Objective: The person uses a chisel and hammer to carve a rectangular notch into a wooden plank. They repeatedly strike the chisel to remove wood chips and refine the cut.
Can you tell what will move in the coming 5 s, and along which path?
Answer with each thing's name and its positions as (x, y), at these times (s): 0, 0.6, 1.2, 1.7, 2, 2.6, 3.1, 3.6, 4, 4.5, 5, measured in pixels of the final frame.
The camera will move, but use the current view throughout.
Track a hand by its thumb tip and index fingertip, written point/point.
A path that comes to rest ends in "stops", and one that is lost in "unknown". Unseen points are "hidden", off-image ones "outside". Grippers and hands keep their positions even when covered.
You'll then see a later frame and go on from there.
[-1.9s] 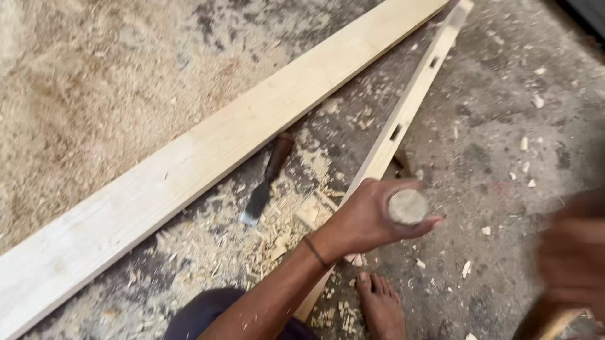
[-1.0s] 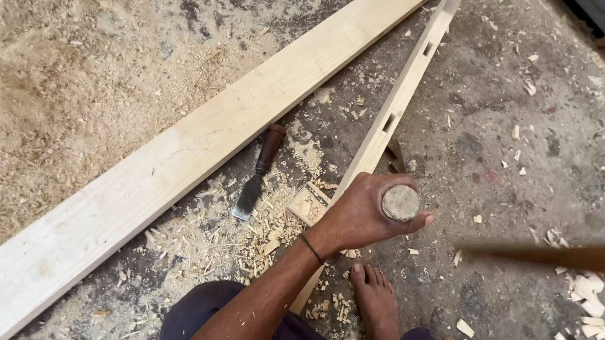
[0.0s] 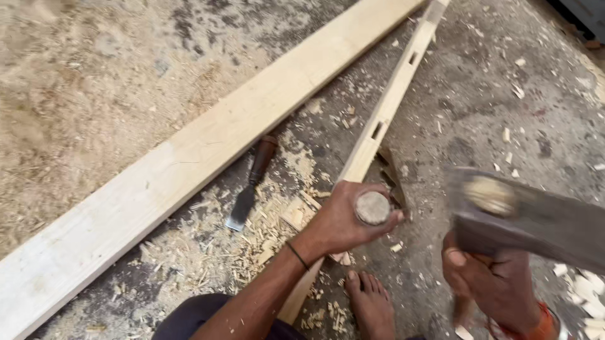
chisel with round worn handle top: (372, 208) (373, 183) (368, 161) (381, 180) (386, 184) (390, 197) (388, 200) (383, 212) (396, 205) (391, 204) (380, 207)
adze hammer with wooden handle: (506, 231) (511, 293) (509, 295) (510, 297) (508, 295) (525, 267) (499, 196) (464, 212) (572, 207) (581, 284) (460, 223)
left hand: (398, 222)/(390, 217) (403, 190)/(393, 200) (406, 171)/(389, 177) (416, 185)/(402, 187) (421, 191)/(407, 194) (419, 207)/(406, 207) (417, 215)/(409, 197) (415, 224)/(418, 193) (416, 218)/(410, 209) (416, 222)/(404, 212) (403, 219)/(400, 199)
right hand: (449, 248)/(446, 243) (460, 263)/(465, 290) (465, 266)/(466, 293) (466, 269)/(467, 294) (464, 265)/(466, 293) (357, 270)/(363, 268) (359, 275)/(367, 270) (363, 275)/(369, 274) (359, 285)/(363, 276) (368, 281)/(373, 280) (421, 247)/(417, 226)

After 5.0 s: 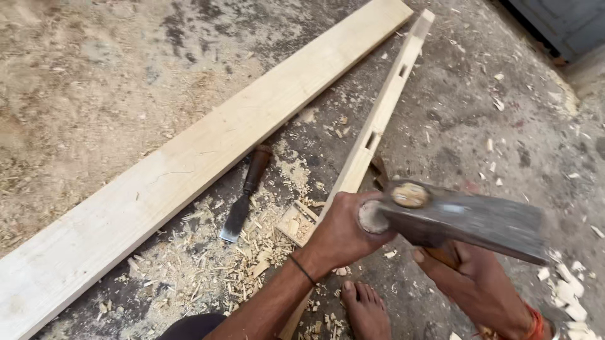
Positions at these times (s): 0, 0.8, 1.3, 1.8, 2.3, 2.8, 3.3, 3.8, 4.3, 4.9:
chisel with round worn handle top: (372, 216) (383, 157) (397, 166) (357, 191) (362, 192) (367, 193) (382, 206) (385, 211) (386, 217) (373, 222)
adze hammer with wooden handle: (449, 231) (486, 286) (492, 298) (498, 299) (498, 299) (497, 299) (490, 282) (531, 210) (462, 223) (455, 224)
left hand: (395, 228)/(391, 208) (401, 168)/(394, 164) (408, 182)/(403, 179) (398, 196)/(383, 207) (398, 197)/(382, 204) (401, 201)/(387, 206) (408, 215)/(394, 214) (413, 238)/(394, 223) (405, 248)/(412, 213) (391, 259)/(401, 222)
right hand: (412, 256)/(408, 234) (435, 264)/(441, 284) (448, 270)/(452, 293) (460, 274)/(461, 296) (461, 273)/(461, 295) (462, 275)/(460, 297) (497, 264)/(501, 276) (364, 271)/(369, 268) (465, 236)/(437, 227) (457, 237)/(433, 228)

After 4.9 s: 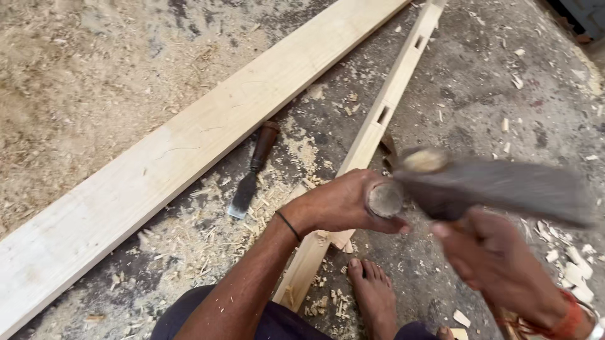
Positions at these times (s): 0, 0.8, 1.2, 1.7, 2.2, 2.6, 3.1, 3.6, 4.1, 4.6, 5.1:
chisel with round worn handle top: (385, 199) (383, 204) (386, 236) (380, 192) (345, 158) (350, 159) (380, 172) (367, 194) (367, 197) (366, 210) (368, 169)
adze hammer with wooden handle: (468, 203) (521, 260) (514, 264) (521, 262) (526, 266) (513, 271) (523, 253) (489, 192) (499, 189) (446, 204) (511, 277)
left hand: (403, 236)/(413, 200) (400, 232)/(386, 222) (414, 261)/(413, 248) (407, 213)/(403, 205) (382, 166)/(364, 175) (387, 167)/(370, 174) (417, 183)/(403, 182) (403, 200)/(392, 194) (400, 205)/(391, 194) (401, 224)/(398, 212) (396, 176)/(384, 183)
right hand: (471, 216)/(445, 207) (455, 266)/(454, 274) (467, 242)/(466, 267) (486, 237)/(480, 263) (489, 240)/(484, 265) (475, 253)/(469, 275) (356, 267)/(363, 266) (463, 215)/(457, 212) (435, 224)/(424, 216) (430, 243)/(429, 239) (467, 250)/(459, 272)

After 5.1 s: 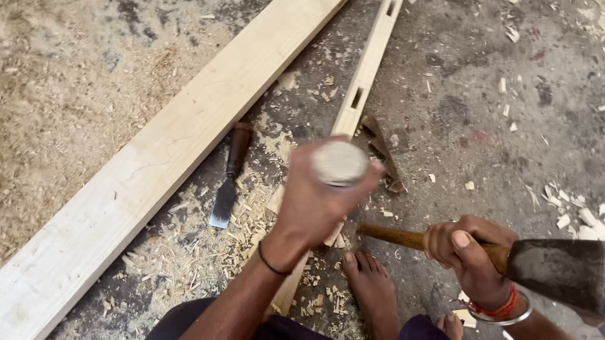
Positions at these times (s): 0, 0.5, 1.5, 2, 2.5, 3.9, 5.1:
chisel with round worn handle top: (339, 163) (325, 159) (370, 182) (367, 169) (320, 294) (358, 191) (310, 290)
adze hammer with wooden handle: (509, 261) (499, 260) (562, 193) (511, 215) (488, 249) (493, 183) (494, 256)
left hand: (370, 169)/(359, 177) (358, 161)/(351, 166) (393, 190)/(385, 183) (389, 171)/(380, 176) (346, 303)/(338, 302) (382, 204)/(379, 182) (343, 304)/(328, 298)
right hand: (459, 236)/(454, 259) (458, 236)/(457, 259) (359, 255)/(366, 252) (445, 231)/(457, 241) (440, 225)/(446, 250) (356, 253)/(361, 247) (442, 235)/(451, 259)

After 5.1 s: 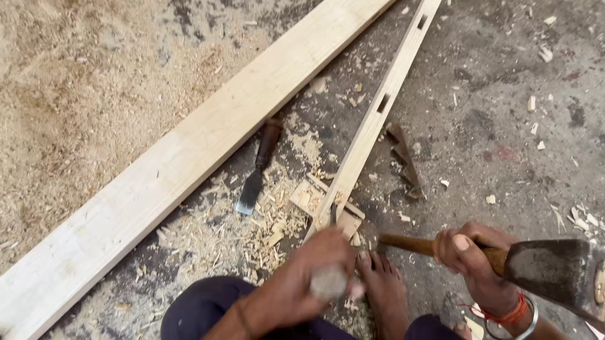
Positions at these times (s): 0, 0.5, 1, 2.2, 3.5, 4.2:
chisel with round worn handle top: (329, 276) (348, 161) (367, 166) (369, 187) hidden (400, 179)
adze hammer with wooden handle: (510, 263) (524, 273) (536, 254) (442, 196) (411, 238) (527, 251)
left hand: (360, 291)/(345, 286) (386, 160)/(371, 169) (395, 169)/(390, 167) (398, 191)/(392, 167) unknown
right hand: (459, 238)/(467, 263) (482, 243)/(481, 270) (440, 235)/(429, 238) (423, 230)/(424, 211) (366, 251)/(373, 267) (482, 229)/(482, 255)

